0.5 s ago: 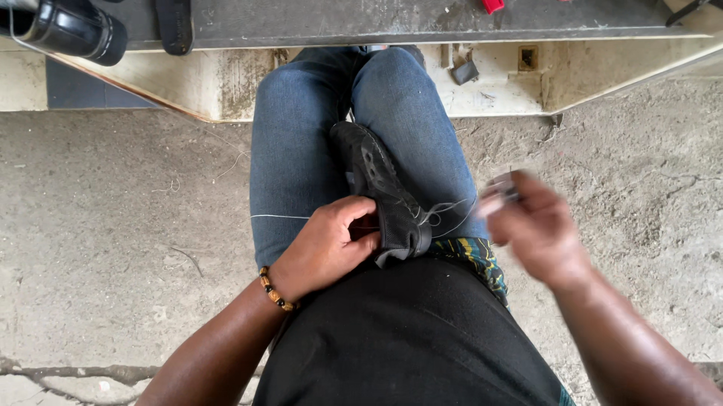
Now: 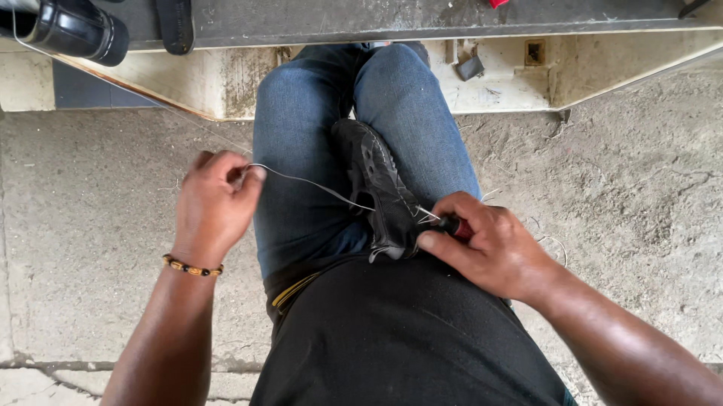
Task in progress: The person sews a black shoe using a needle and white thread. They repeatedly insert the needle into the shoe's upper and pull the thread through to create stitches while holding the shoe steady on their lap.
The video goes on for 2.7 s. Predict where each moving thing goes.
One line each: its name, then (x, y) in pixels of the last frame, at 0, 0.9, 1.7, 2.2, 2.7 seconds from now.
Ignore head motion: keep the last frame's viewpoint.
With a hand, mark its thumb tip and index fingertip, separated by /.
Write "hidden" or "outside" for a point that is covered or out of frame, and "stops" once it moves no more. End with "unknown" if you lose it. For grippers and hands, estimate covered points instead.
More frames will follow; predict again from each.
white thread: (316, 185) (348, 223) (319, 268) (371, 220) (369, 219)
sewing awl with red and black handle: (454, 226) hidden (461, 230) (457, 226) (488, 227)
left hand: (260, 173)/(250, 172) (350, 228)/(356, 199) (313, 279)/(289, 288) (370, 234)/(361, 220) (372, 257)/(356, 221)
right hand: (425, 242)/(437, 222) (452, 222)/(448, 210) (440, 237)/(428, 189) (411, 242)/(446, 224) (440, 241)/(452, 211)

